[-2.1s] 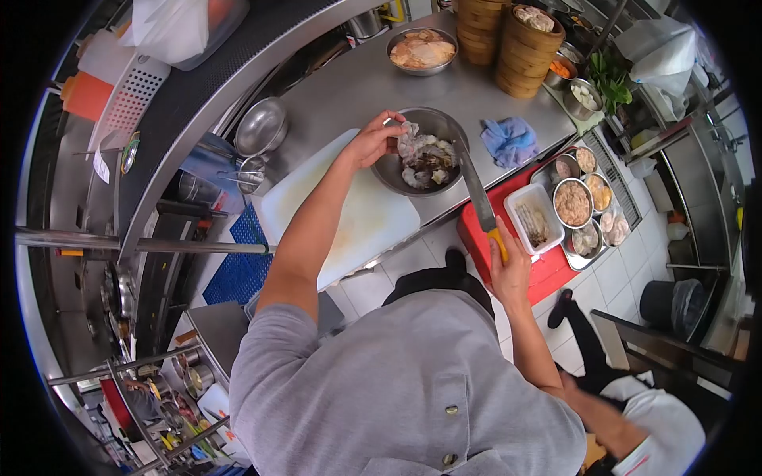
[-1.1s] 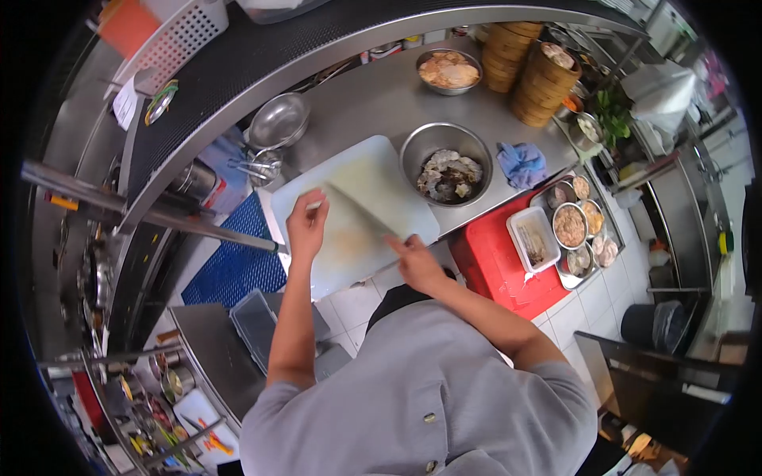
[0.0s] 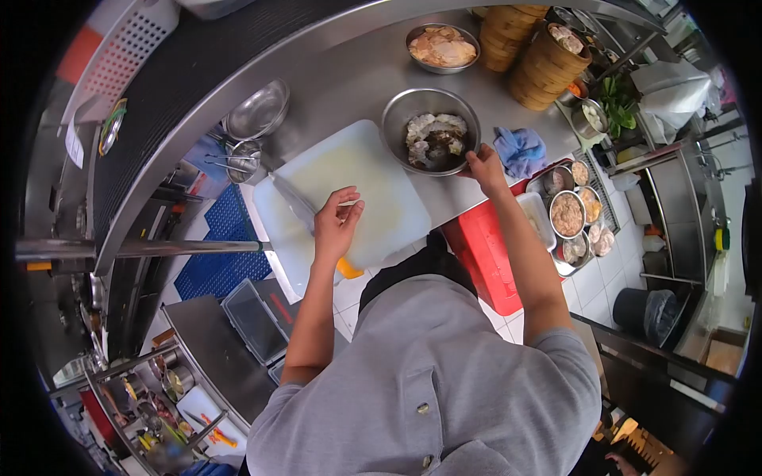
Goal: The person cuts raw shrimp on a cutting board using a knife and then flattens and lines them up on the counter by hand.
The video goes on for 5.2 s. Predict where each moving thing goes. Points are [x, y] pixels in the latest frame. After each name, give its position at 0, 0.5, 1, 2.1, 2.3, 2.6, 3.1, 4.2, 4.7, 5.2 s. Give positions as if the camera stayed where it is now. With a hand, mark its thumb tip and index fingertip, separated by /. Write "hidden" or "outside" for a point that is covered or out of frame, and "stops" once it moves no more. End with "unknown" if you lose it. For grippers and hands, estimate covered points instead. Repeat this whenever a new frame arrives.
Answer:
steel bowl of raw shrimp: [431, 131] [415, 117] [415, 117] [415, 117] [415, 117] [415, 117] [415, 117] [415, 117] [407, 119] [336, 199]
blue cloth: [520, 151] [520, 151] [520, 151] [520, 151] [520, 151] [520, 151] [502, 104] stops
raw peeled shrimp: hidden hidden hidden [460, 177] [454, 170] hidden hidden [466, 161] [455, 193] [457, 188]
left hand: [360, 203]/[354, 189] [375, 184]/[361, 174] [324, 259]/[305, 248] [388, 138]/[393, 146] [387, 146]/[388, 154] [383, 151]/[376, 158] [410, 127]/[406, 120] [460, 172]/[456, 153] [457, 198]/[451, 183] [443, 203]/[439, 185]
right hand: [468, 150]/[466, 150] [429, 114]/[437, 109] [411, 142]/[418, 126] [467, 179]/[462, 168] [460, 171]/[453, 159] [481, 123]/[483, 104] [508, 101]/[508, 83] [477, 161]/[473, 154] [436, 125]/[431, 125] [408, 176]/[404, 164]

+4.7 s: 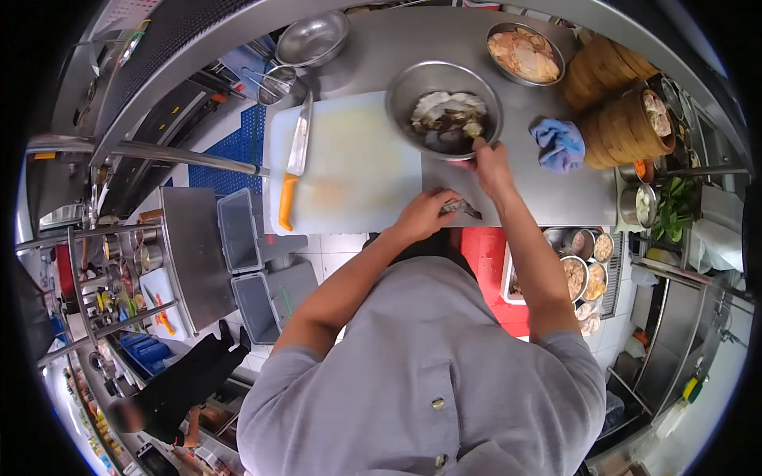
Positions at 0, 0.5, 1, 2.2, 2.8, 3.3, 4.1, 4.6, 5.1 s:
steel bowl of raw shrimp: [444, 109] [335, 158] stops
red plastic box: [491, 274] [491, 274] [491, 274] [491, 274] [491, 274] [522, 274] [551, 277] [547, 269] [547, 269]
raw peeled shrimp: [457, 207] [463, 202] [469, 197] [472, 196] [467, 196] [467, 195] [478, 196] [470, 197] [467, 203]
right hand: [472, 129]/[470, 126] [411, 169]/[419, 154] [487, 207]/[481, 190] [478, 323]/[484, 322] [497, 303]/[499, 303] [496, 313]/[501, 311] [534, 291]/[537, 287] [479, 204]/[475, 190] [473, 210]/[469, 201]

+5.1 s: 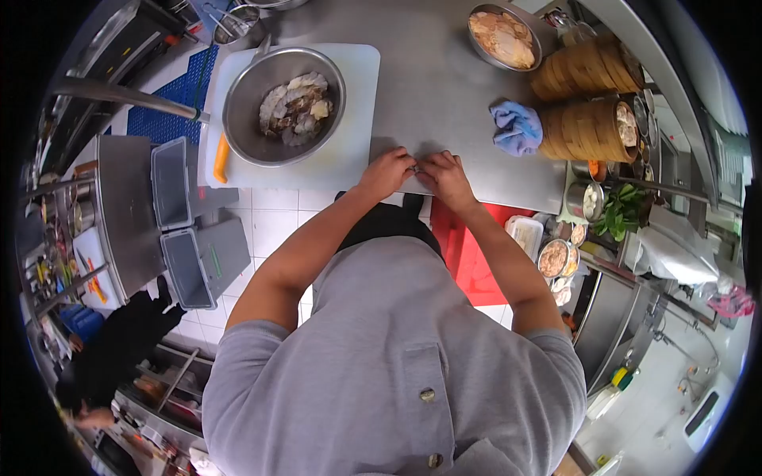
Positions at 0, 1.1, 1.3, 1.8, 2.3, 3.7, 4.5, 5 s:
raw peeled shrimp: [416, 169] [421, 165] [420, 164] [418, 161] [421, 163] [433, 166] [442, 167] [445, 164]
left hand: [413, 172]/[413, 164] [404, 174]/[412, 171] [401, 174]/[410, 171] [397, 173]/[404, 168] [411, 168]/[413, 165] [427, 172]/[429, 169] [439, 171]/[437, 171] [434, 168]/[438, 167]
right hand: [421, 177]/[418, 167] [422, 174]/[419, 172] [423, 174]/[420, 171] [422, 172]/[418, 165] [424, 171]/[421, 166] [443, 173]/[435, 168] [451, 176]/[445, 173] [450, 178]/[446, 172]

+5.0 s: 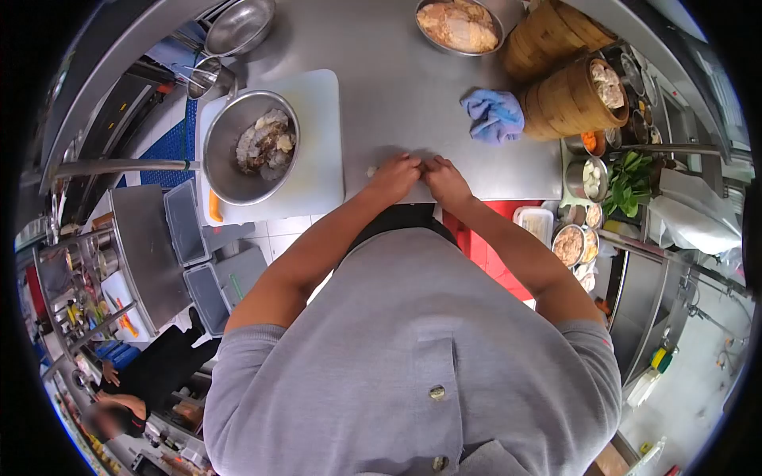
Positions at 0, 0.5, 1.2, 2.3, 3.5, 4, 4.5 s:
raw peeled shrimp: [423, 169] [402, 174] [390, 92] hidden [400, 93] stops
raw peeled shrimp: hidden hidden hidden [264, 141] [397, 178] [396, 173] [397, 171]
left hand: [409, 176]/[414, 173] [377, 183]/[379, 172] [364, 112]/[369, 99] [275, 150]/[259, 120] [391, 185]/[394, 181] [382, 188]/[390, 183] [394, 182]/[395, 176]
right hand: [429, 182]/[425, 178] [428, 185]/[425, 174] [408, 95]/[403, 87] [280, 128]/[278, 120] [401, 182]/[399, 178] [405, 180]/[400, 180] [404, 177]/[404, 174]

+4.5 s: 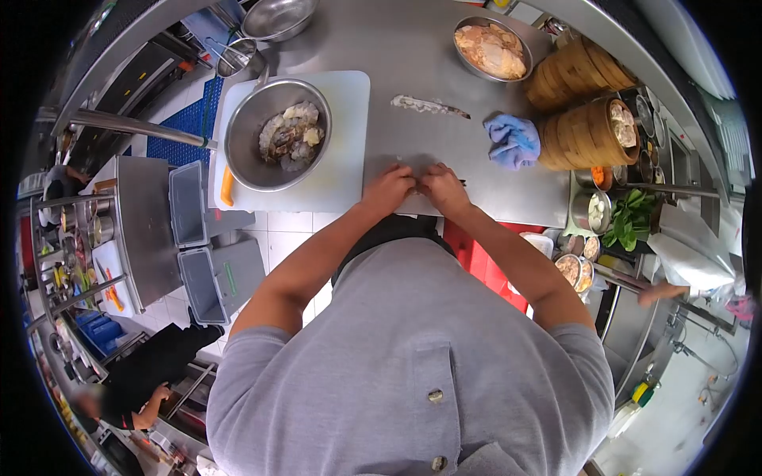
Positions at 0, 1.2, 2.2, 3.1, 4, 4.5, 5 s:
raw peeled shrimp: [417, 181] [427, 180] [425, 187] [444, 187] [431, 186] [432, 117] [429, 115]
left hand: [413, 191]/[414, 186] [412, 190]/[418, 189] [415, 188]/[416, 181] [438, 190]/[438, 187] [415, 188]/[418, 179] [403, 119]/[411, 112] [289, 110]/[286, 99]
right hand: [422, 188]/[423, 185] [433, 193]/[428, 191] [435, 190]/[433, 184] [449, 194]/[447, 188] [454, 194]/[452, 190] [456, 125]/[456, 120] [459, 142]/[461, 131]

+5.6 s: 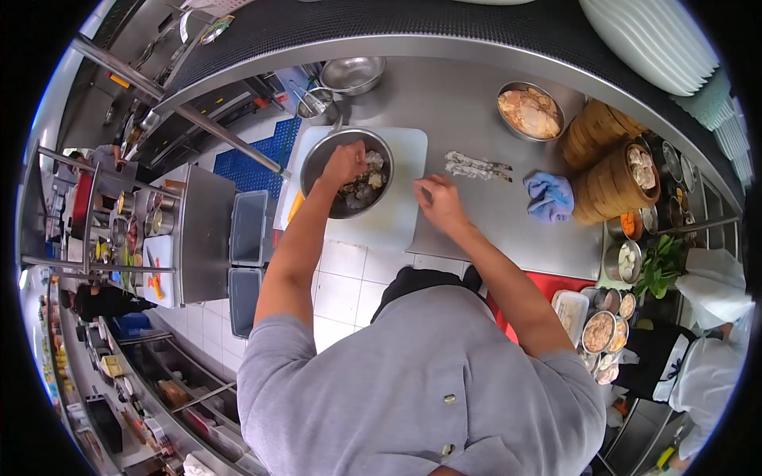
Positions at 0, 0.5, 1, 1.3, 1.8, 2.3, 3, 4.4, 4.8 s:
raw peeled shrimp: hidden [416, 155] [471, 234] [460, 234] [464, 232] [465, 227] [463, 232] [472, 234] [473, 237]
left hand: [365, 167]/[360, 158] [401, 160]/[396, 144] [460, 240]/[467, 227] [459, 242]/[462, 228] [455, 242]/[459, 239] [450, 239]/[457, 236] [461, 238]/[463, 228] stops
right hand: [418, 192]/[417, 184] [421, 175]/[425, 160] [487, 242]/[484, 233] [474, 241]/[475, 228] [468, 238]/[467, 237] [469, 238]/[468, 236] [470, 236]/[470, 231] [493, 223]/[490, 229] [522, 216]/[521, 213]

